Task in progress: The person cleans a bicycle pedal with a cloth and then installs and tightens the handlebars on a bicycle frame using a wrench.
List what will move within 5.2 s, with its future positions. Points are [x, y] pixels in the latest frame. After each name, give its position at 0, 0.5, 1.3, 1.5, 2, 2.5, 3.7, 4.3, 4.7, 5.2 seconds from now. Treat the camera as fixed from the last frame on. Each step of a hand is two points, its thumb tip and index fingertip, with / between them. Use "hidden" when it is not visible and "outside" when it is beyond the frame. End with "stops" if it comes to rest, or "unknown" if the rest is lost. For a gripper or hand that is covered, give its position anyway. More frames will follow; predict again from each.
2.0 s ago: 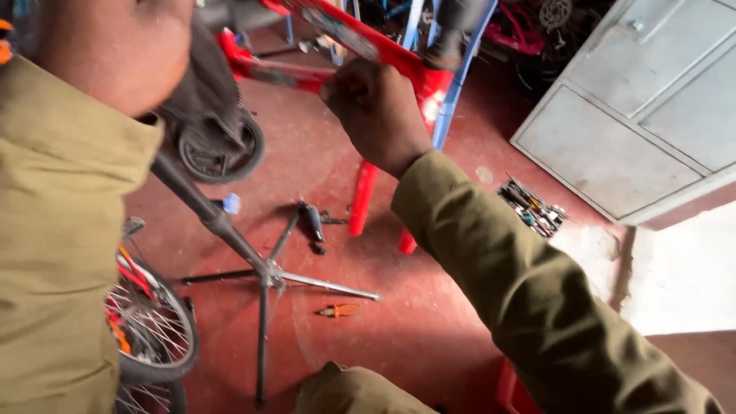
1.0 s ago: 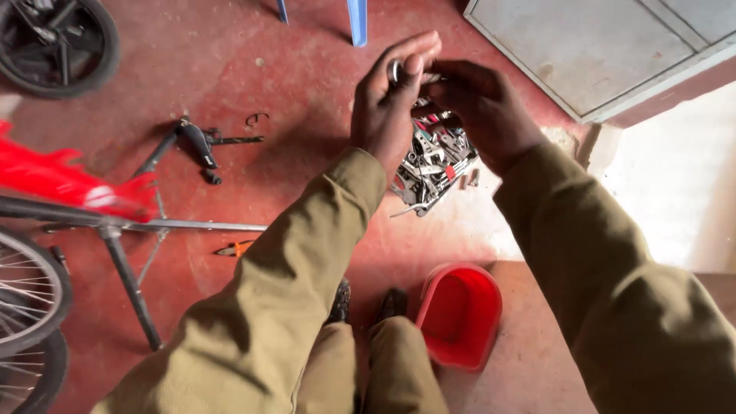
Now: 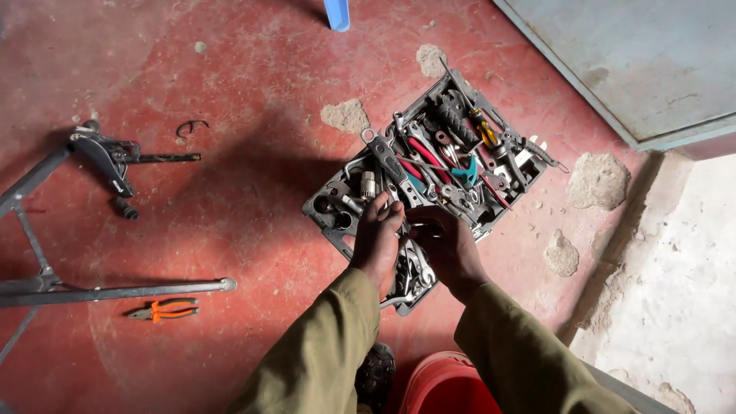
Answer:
red folding hex key multi-tool: hidden hidden [467, 164] [469, 144] [391, 121] hidden hidden hidden hidden hidden
silver socket wrench: [385, 214] [388, 186] [395, 183] [395, 183] hidden hidden hidden hidden hidden hidden
teal Y-shaped wrench: [466, 171] [463, 165] [450, 220] [450, 220] hidden hidden hidden hidden hidden hidden
left hand: [395, 205]/[383, 198] [396, 180]/[397, 175] [440, 151]/[437, 160] [442, 135]/[431, 151] [382, 88]/[412, 92] unknown
right hand: [410, 233]/[404, 212] [455, 188]/[460, 166] [479, 175]/[480, 176] [481, 161]/[480, 163] [445, 169]/[459, 192] unknown

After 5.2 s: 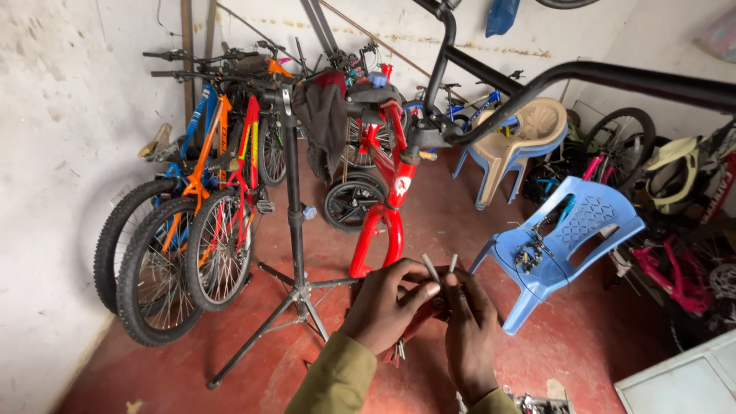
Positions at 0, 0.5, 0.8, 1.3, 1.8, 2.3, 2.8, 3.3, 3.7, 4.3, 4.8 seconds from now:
red folding hex key multi-tool: [430, 304] [508, 198] [544, 173] [506, 148] [444, 142] [430, 155] [461, 208] [511, 246] [506, 209] [482, 185] [484, 191]
black BMX handlebar with bell and red fork: [477, 86] [477, 86] [482, 80] [456, 148] [437, 138] [443, 155] [447, 142] [445, 140] [427, 133] [407, 123] [411, 125]
left hand: [436, 285]/[435, 279] [435, 95]/[433, 84] [477, 159]/[438, 119] [461, 165]/[455, 145] [424, 165]/[422, 148] [419, 165]/[401, 138] [417, 159]/[416, 154] [413, 149]/[425, 142] [398, 132]/[423, 134] [390, 119]/[404, 127] [373, 137]/[385, 151]
right hand: [450, 276]/[432, 273] [523, 147]/[505, 158] [537, 111]/[540, 123] [468, 146]/[464, 106] [410, 145]/[409, 108] [395, 152]/[402, 141] [432, 190]/[436, 161] [474, 198]/[469, 196] [472, 165]/[467, 164] [428, 147]/[423, 135] [416, 159]/[427, 146]

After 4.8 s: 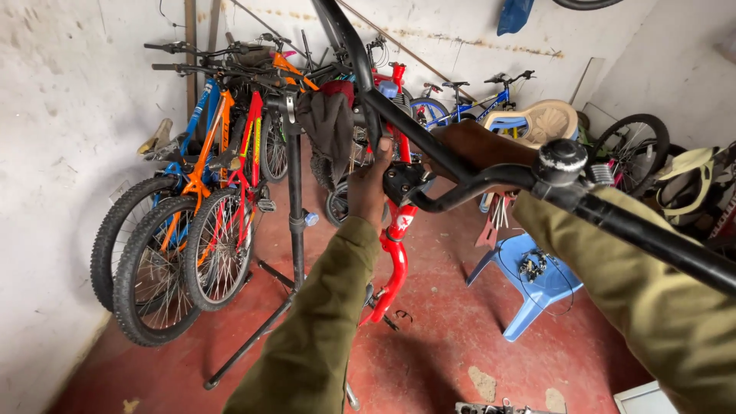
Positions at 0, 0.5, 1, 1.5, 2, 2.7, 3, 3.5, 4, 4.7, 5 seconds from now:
red folding hex key multi-tool: [498, 213] [480, 193] [475, 204] [468, 195] [462, 189] [445, 220] [434, 211] [450, 184] [471, 179] [469, 122] [466, 113]
black BMX handlebar with bell and red fork: [423, 140] [392, 122] hidden hidden hidden hidden [246, 60] [332, 65] [415, 77] [459, 79] [487, 80]
left hand: [384, 154]/[395, 166] [708, 326]/[667, 225] [253, 110]/[298, 177] [221, 81]/[270, 149] [230, 85]/[268, 150] [230, 88]/[269, 153] [156, 58]/[264, 114] outside/[229, 49] [351, 67]/[337, 82] [441, 90]/[440, 80] [463, 132]/[459, 113]
right hand: [427, 176]/[439, 163] [419, 173]/[421, 179] [404, 179]/[420, 184] [412, 132]/[417, 146] [406, 133]/[430, 142] [384, 124]/[413, 130] [380, 112]/[415, 147] [409, 128]/[423, 136] [414, 130]/[426, 127] [453, 130]/[442, 117] [476, 119]/[475, 95]

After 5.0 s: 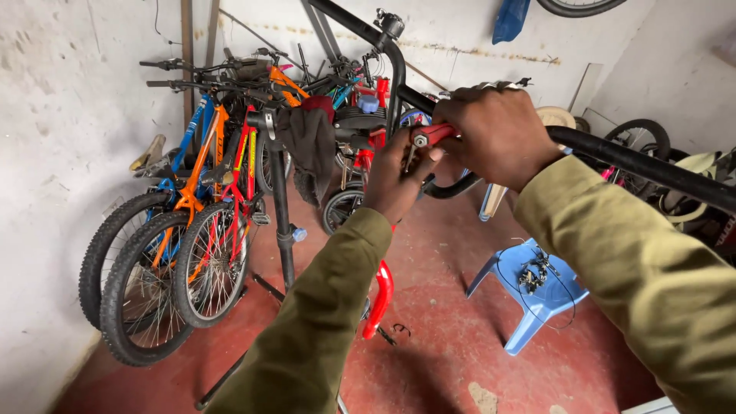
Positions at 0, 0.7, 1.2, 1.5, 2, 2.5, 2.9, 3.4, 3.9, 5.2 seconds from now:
red folding hex key multi-tool: [437, 135] [445, 120] [440, 118] [434, 101] [441, 104] [430, 113] [429, 100] [431, 134] [438, 136] [440, 99]
left hand: [434, 153]/[430, 133] [443, 139]/[427, 131] [443, 146]/[435, 113] [435, 141]/[429, 109] [444, 152]/[436, 124] [439, 138]/[427, 132] [427, 141]/[414, 125] [456, 146]/[439, 132] [457, 149]/[443, 135] [451, 132]/[442, 104]
right hand: [448, 141]/[445, 116] [465, 118]/[455, 93] [461, 32]/[443, 85] [436, 19]/[414, 82] [464, 4]/[438, 72] [445, 19]/[430, 73] [438, 17]/[419, 66] [405, 68]/[459, 117] [426, 111]/[428, 109] [431, 87]/[433, 74]

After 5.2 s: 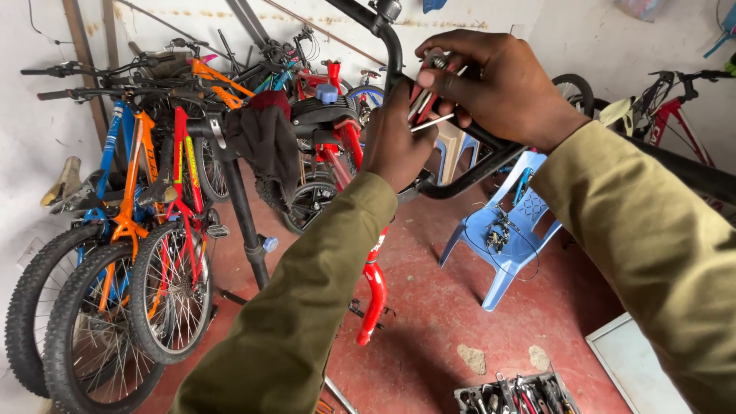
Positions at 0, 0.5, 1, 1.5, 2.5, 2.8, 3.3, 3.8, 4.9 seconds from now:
red folding hex key multi-tool: [428, 92] [409, 98] [408, 99] [414, 96] [410, 102] [399, 87] [409, 102] [430, 108] [488, 144]
black BMX handlebar with bell and red fork: [460, 117] [460, 117] [460, 117] [460, 117] [460, 117] [460, 117] [460, 117] [460, 117] [404, 94]
left hand: [439, 125]/[426, 96] [424, 136]/[422, 108] [425, 124]/[405, 125] [415, 123]/[418, 116] [413, 130]/[410, 116] [391, 120]/[396, 111] [424, 148]/[426, 122] [432, 159]/[415, 120] [382, 163]/[384, 161]
right hand: [422, 81]/[420, 66] [417, 86]/[407, 70] [410, 83]/[409, 78] [431, 84]/[408, 60] [405, 87]/[409, 75] [382, 86]/[392, 52] [406, 102]/[400, 87] [422, 75]/[416, 58] [434, 93]/[451, 124]

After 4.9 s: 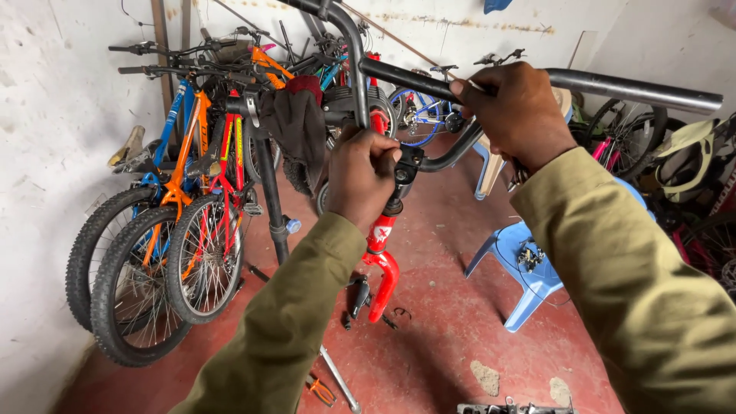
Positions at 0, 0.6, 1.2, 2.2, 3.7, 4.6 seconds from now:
red folding hex key multi-tool: [506, 144] [481, 139] [484, 138] [419, 173] [429, 197] [438, 211]
black BMX handlebar with bell and red fork: [425, 85] [421, 85] [421, 84] [399, 82] [385, 84] [403, 88]
left hand: [394, 153]/[396, 151] [408, 147]/[389, 153] [405, 150]/[397, 142] [364, 121]/[396, 128] [358, 117]/[385, 130] [363, 140]/[392, 155]
right hand: [454, 85]/[468, 119] [454, 84]/[476, 111] [452, 85]/[474, 111] [381, 154]/[393, 149] [378, 157]/[375, 139] [389, 156]/[388, 143]

